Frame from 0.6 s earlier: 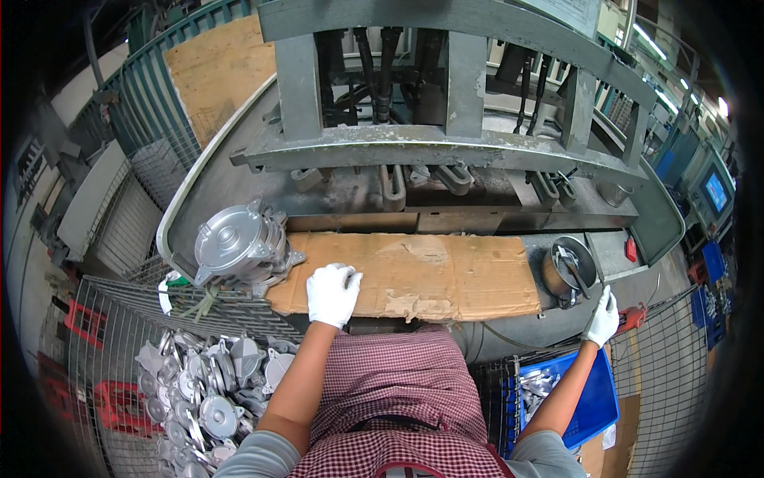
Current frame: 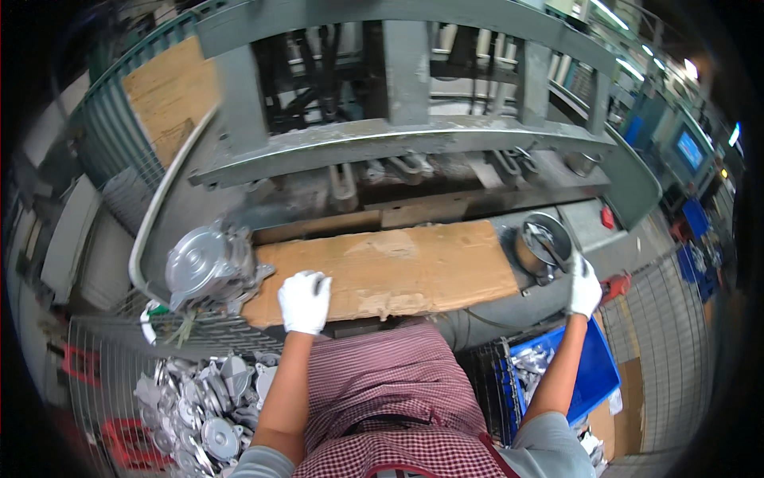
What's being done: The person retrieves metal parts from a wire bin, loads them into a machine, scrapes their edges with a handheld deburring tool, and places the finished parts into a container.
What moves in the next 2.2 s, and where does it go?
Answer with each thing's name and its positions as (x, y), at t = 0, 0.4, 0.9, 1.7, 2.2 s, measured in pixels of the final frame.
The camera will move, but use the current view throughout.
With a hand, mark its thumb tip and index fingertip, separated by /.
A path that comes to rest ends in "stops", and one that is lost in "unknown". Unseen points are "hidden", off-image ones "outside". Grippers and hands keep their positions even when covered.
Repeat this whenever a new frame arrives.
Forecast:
small lubricant brush: (548, 247) (544, 239) (479, 163) (546, 235) (543, 245)
right hand: (576, 257)/(585, 257) (556, 250)/(560, 240) (490, 173)/(492, 172) (565, 243)/(566, 244) (576, 254)/(576, 260)

